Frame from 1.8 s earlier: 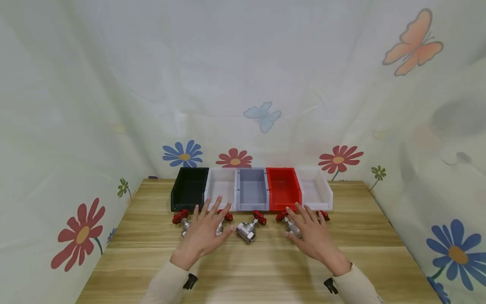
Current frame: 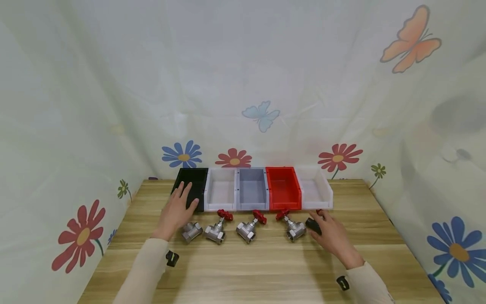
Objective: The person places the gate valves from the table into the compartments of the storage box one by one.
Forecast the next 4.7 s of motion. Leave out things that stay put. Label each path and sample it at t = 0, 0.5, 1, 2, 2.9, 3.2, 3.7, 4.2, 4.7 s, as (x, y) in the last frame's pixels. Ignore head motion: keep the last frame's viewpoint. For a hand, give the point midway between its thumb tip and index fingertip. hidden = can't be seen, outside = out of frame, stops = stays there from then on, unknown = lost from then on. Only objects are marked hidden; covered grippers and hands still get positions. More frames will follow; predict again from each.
black gate valve with red handwheel: (314, 224) (314, 224) (315, 223) (313, 223) (315, 222) (316, 219) (316, 210) (316, 197) (317, 190)
left hand: (192, 191) (180, 190) (174, 190) unknown
right hand: (304, 219) (305, 220) (306, 221) (306, 223) (306, 223) (308, 220) (308, 212) (307, 201) (308, 194)

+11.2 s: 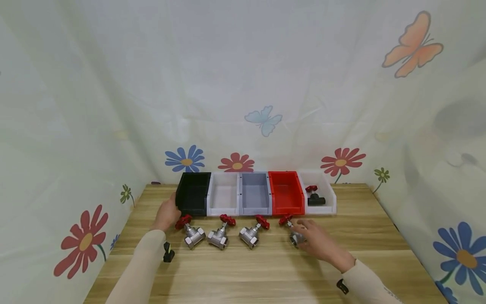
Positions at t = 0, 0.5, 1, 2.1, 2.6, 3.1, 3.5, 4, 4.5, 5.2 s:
silver gate valve with red handwheel: (294, 231) (294, 232) (294, 231) (294, 232) (293, 234) (294, 232) (294, 227) (294, 216) (296, 205) (293, 192)
right hand: (288, 234) (289, 238) (289, 238) (289, 238) (289, 241) (288, 239) (288, 235) (288, 226) (289, 216) (284, 202)

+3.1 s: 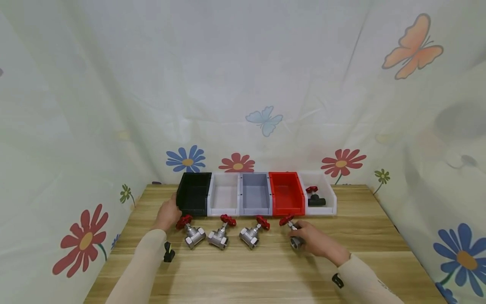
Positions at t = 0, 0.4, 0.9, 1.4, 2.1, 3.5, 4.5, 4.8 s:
silver gate valve with red handwheel: (294, 232) (294, 227) (295, 217) (296, 206) (294, 193) (287, 189) (284, 192) (283, 193)
right hand: (288, 239) (289, 235) (288, 226) (290, 216) (285, 203) (278, 196) stops

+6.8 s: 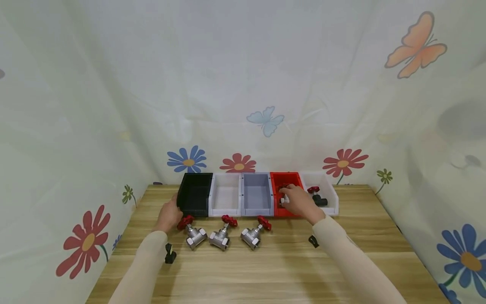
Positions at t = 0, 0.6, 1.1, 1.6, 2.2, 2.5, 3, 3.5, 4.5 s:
right hand: (275, 197) (275, 198) (268, 204) (257, 219) (250, 228) (248, 232) (245, 236) stops

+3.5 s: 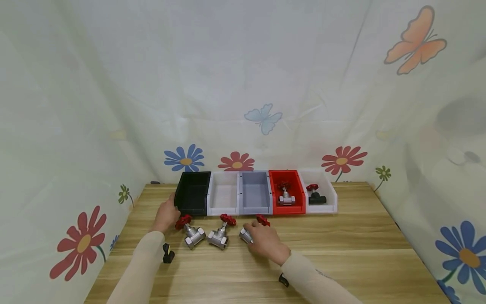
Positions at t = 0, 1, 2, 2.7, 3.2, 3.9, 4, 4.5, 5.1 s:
silver gate valve with red handwheel: (251, 231) (251, 231) (252, 226) (255, 214) (255, 204) (255, 189) stops
right hand: (243, 233) (243, 235) (245, 231) (247, 220) (246, 211) (245, 195) stops

